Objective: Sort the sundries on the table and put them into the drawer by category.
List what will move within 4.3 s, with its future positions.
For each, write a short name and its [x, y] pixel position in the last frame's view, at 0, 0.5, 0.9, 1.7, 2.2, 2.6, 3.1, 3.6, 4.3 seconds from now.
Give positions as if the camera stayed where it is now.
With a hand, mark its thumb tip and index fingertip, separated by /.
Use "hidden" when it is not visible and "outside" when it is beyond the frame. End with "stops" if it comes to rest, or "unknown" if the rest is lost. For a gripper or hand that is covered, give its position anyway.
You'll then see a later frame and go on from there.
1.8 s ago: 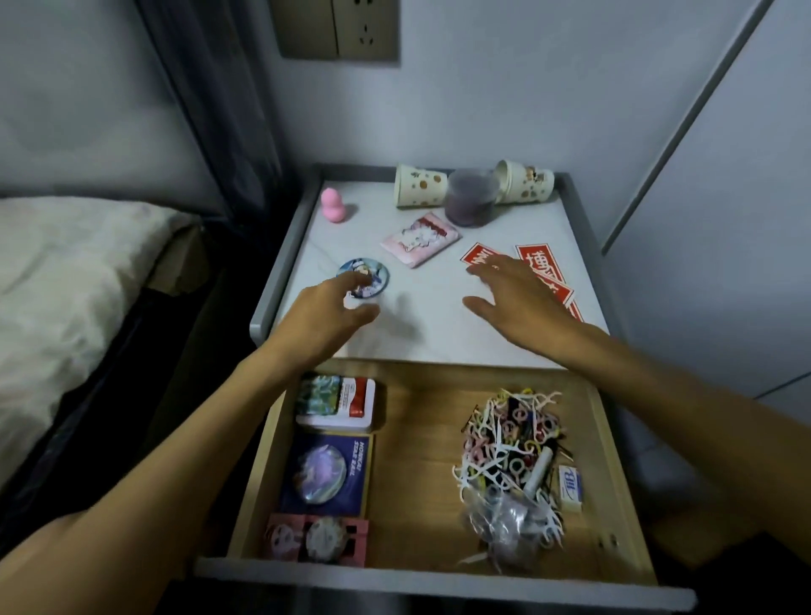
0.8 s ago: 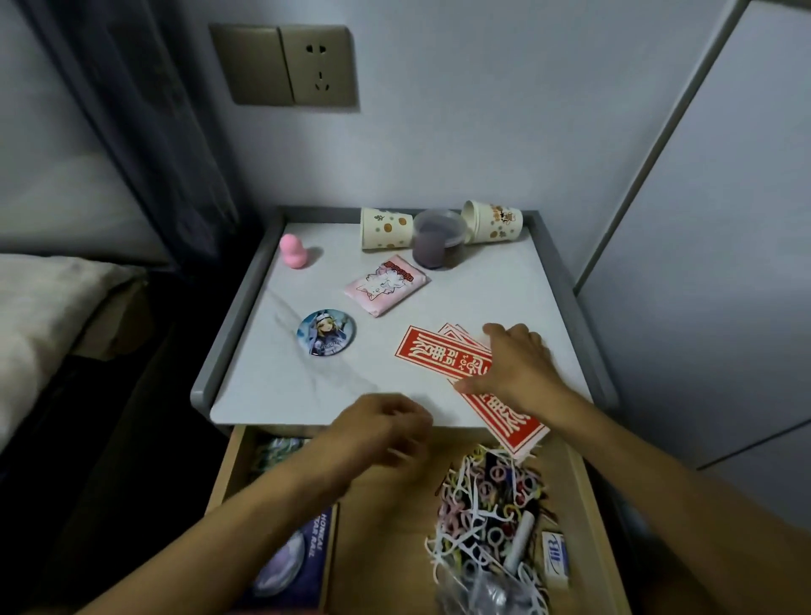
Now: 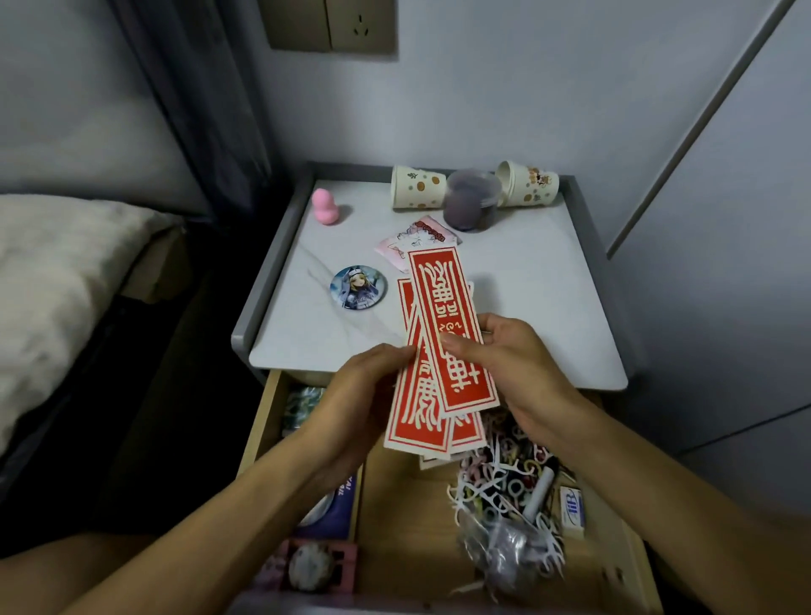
stack of red paper talisman cards: [441, 355] [427, 344] [419, 357] [415, 359] [410, 365] [392, 375] [407, 418] [429, 357] [437, 346]
left hand: [412, 346]/[431, 361] [385, 341]/[409, 344] [399, 352]/[405, 345] [402, 356]/[405, 356] [407, 373]/[405, 377] [408, 387]/[423, 383] [428, 411]/[440, 415] [440, 390]/[447, 381] [422, 381]/[433, 378]
right hand: [442, 334]/[443, 325] [460, 315]/[453, 310] [440, 332]/[435, 322] [459, 318]/[450, 313] [463, 316]/[459, 315] [477, 294]/[462, 298] [421, 355]/[412, 324] [407, 335]/[432, 284] [417, 338]/[464, 278]

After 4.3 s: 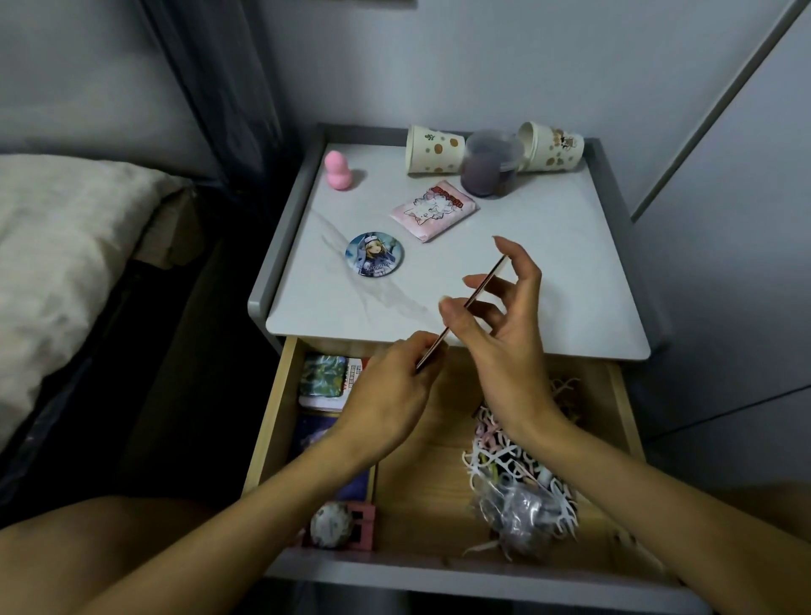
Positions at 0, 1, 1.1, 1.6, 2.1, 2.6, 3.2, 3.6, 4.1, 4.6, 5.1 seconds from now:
stack of red paper talisman cards: [463, 311] [472, 312] [474, 308] [428, 368] [378, 458] [398, 441] [393, 445] [408, 437] stops
left hand: [443, 347]/[453, 345] [448, 344]/[447, 327] [446, 339]/[446, 324] [434, 359]/[448, 379] [372, 411]/[372, 420] [316, 386]/[302, 382] [329, 387]/[312, 387] [356, 387]/[347, 374] [506, 479]/[508, 411] [468, 450]/[475, 430] [473, 444]/[476, 414]
right hand: [443, 302]/[493, 239] [435, 313]/[492, 252] [433, 312]/[501, 244] [465, 342]/[447, 351] [416, 426]/[408, 428] [421, 431]/[425, 431] [408, 428]/[411, 428] [516, 429]/[505, 433] [553, 473]/[510, 418] [579, 459]/[556, 460] [515, 440]/[483, 435]

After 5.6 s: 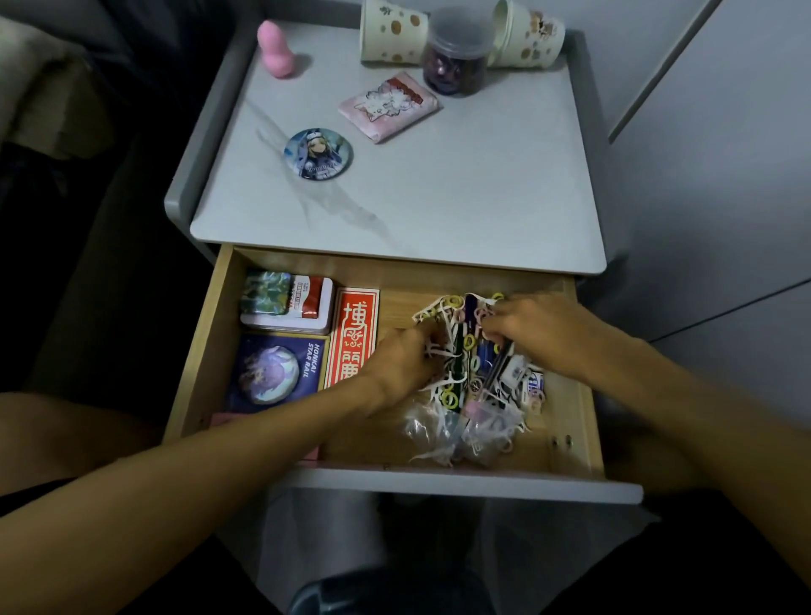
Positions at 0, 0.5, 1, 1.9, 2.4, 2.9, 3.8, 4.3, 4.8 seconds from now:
green pencil: [454, 368] [454, 368] [466, 353] [462, 374] [498, 383] [328, 379] [276, 345] [324, 321] [424, 325]
black pen with clear cap: [498, 365] [485, 319] [453, 294] [468, 287] [501, 286] [422, 250] [363, 332] [381, 309] [347, 249]
blue-handled screwdriver: [470, 317] [470, 317] hidden hidden [510, 277] [391, 298] [357, 314] [395, 297] [327, 255]
left hand: [440, 360]/[446, 335] [443, 352]/[441, 321] [474, 363]/[452, 365] [468, 364]/[476, 365] [473, 321]/[480, 338] [400, 254]/[417, 297] [388, 282]/[387, 319] [404, 307]/[393, 333] [360, 261]/[362, 248]
right hand: [509, 338]/[498, 342] [487, 342]/[501, 340] [480, 310]/[476, 304] [463, 305]/[494, 324] [501, 291]/[503, 263] [393, 276]/[392, 293] [395, 318]/[392, 292] [395, 262]/[375, 271] [411, 271]/[380, 282]

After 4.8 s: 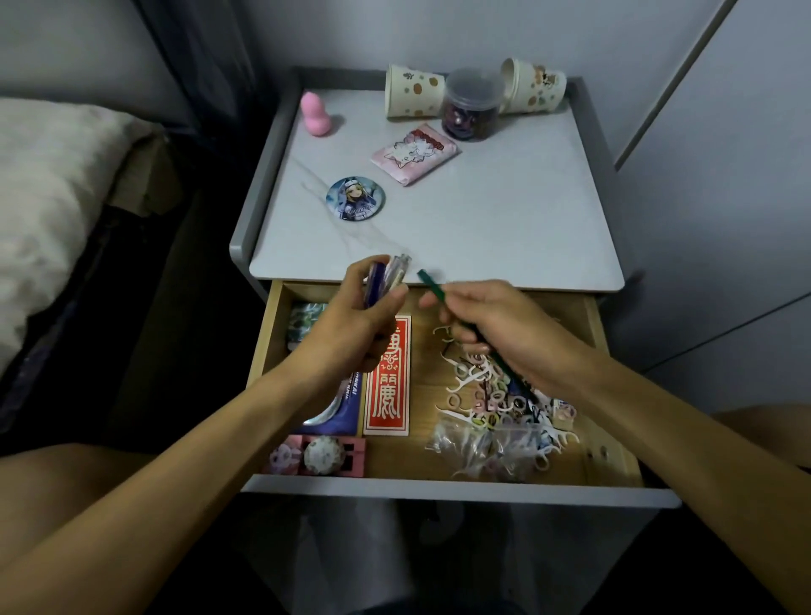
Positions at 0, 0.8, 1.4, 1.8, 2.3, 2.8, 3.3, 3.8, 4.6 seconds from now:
green pencil: [476, 335] [397, 354] [372, 375] [367, 392] [368, 373] stops
black pen with clear cap: [392, 279] [313, 257] [283, 294] [302, 299] [337, 315] [371, 369] [371, 356] [378, 350] [378, 350]
blue-handled screwdriver: [374, 285] [297, 267] [258, 263] [273, 277] [303, 290] [275, 276] [272, 293] [295, 292] [389, 336]
left hand: [403, 289]/[403, 278] [331, 260]/[341, 277] [280, 243]/[294, 247] [293, 247]/[312, 256] [336, 267]/[351, 274] [307, 262]/[317, 266] [262, 256]/[287, 260] [286, 259]/[297, 266] [305, 316]/[293, 316]
right hand: [447, 295]/[420, 307] [413, 377]/[406, 386] [375, 376]/[375, 384] [367, 357]/[374, 368] [336, 341]/[342, 342] [365, 384]/[369, 386] [372, 358]/[377, 368] [375, 342]/[387, 361] [389, 348]/[395, 339]

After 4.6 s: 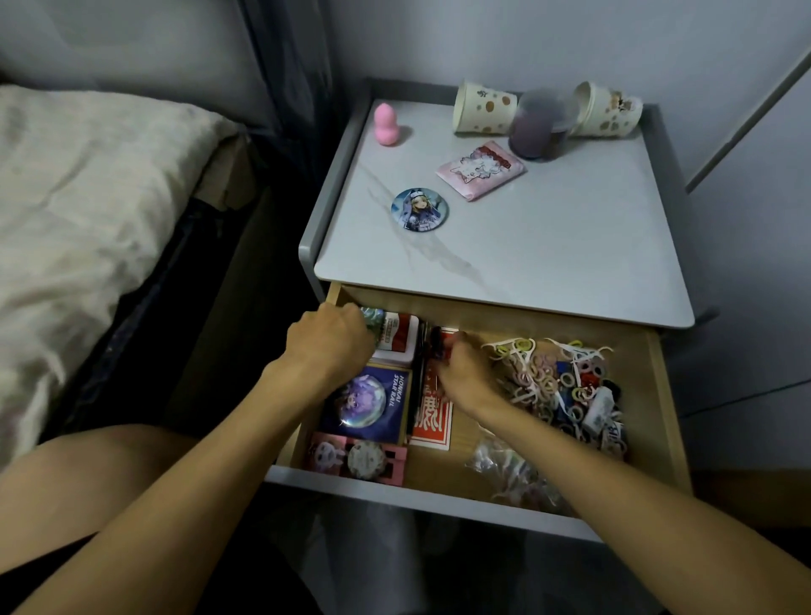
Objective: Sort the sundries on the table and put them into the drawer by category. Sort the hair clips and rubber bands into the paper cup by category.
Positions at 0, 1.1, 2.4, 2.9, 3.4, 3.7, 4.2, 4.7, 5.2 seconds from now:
small clear plastic bag: [502, 464] [502, 464] [523, 387] [528, 391] [520, 391] [517, 391] [516, 316] [439, 220] [477, 229]
red lighter: hidden hidden hidden hidden [595, 436] [577, 404] [628, 342] [561, 237] [558, 220]
bunch of floss picks and hair ties: hidden hidden hidden [554, 373] [557, 372] [572, 361] [603, 283] [556, 203] [561, 211]
bunch of floss picks and hair ties: hidden hidden hidden hidden [534, 384] [527, 373] [526, 288] [441, 206] [510, 224]
left hand: [365, 321]/[350, 319] [459, 377]/[461, 350] [515, 397]/[519, 371] [518, 401]/[546, 358] [514, 400]/[539, 373] [516, 389]/[524, 389] [532, 312]/[526, 305] [449, 205]/[446, 210] [503, 219]/[475, 183]
right hand: [435, 360]/[441, 351] [567, 372]/[554, 367] [550, 400]/[561, 342] [552, 398]/[565, 351] [566, 393]/[562, 371] [577, 379]/[572, 376] [588, 305]/[588, 295] [539, 221]/[544, 219] [558, 218]/[562, 205]

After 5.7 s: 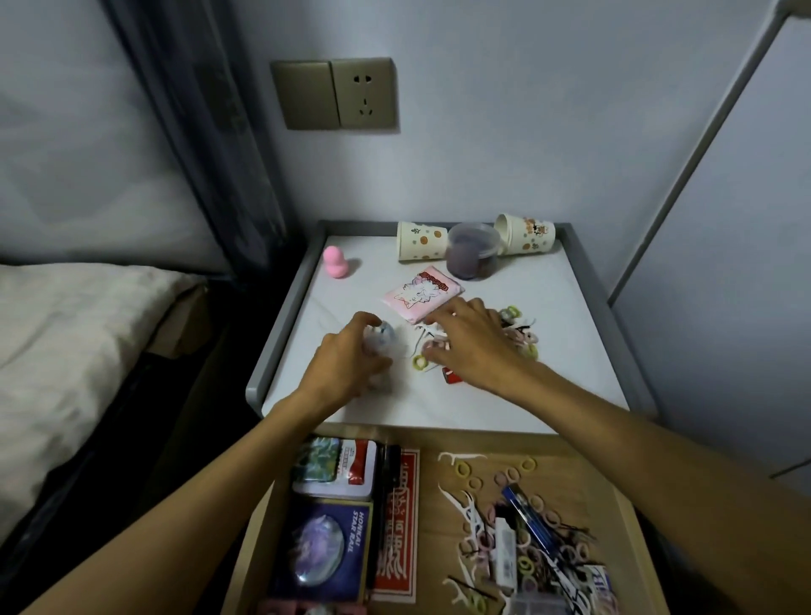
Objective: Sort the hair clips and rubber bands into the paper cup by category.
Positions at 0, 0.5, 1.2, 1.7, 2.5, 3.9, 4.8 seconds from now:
small clear plastic bag: [380, 345] [321, 333] hidden hidden [315, 354] stops
red lighter: [452, 375] [452, 375] [452, 375] [452, 375] [452, 375] [531, 284] hidden
round anime badge: [380, 334] [345, 323] [345, 319] [339, 309] stops
pink tissue pack: [422, 293] [422, 293] [422, 293] [418, 289] [397, 272] stops
bunch of floss picks and hair ties: [517, 332] [517, 332] [517, 332] [517, 332] [503, 316] [520, 323] [515, 318]
bunch of floss picks and hair ties: [427, 347] [427, 347] [427, 347] [427, 347] [443, 354] [428, 334] [392, 331]
left hand: [386, 355]/[379, 321] [320, 339]/[313, 311] [345, 329]/[341, 327] [358, 345]/[371, 336] [443, 367]/[447, 328] [400, 319]/[409, 300] [459, 344]/[458, 344]
right hand: [422, 346]/[425, 313] [354, 345]/[351, 317] [360, 349]/[356, 309] [437, 299]/[430, 289] [502, 325]/[495, 310] [535, 290]/[526, 268] [499, 288]/[497, 289]

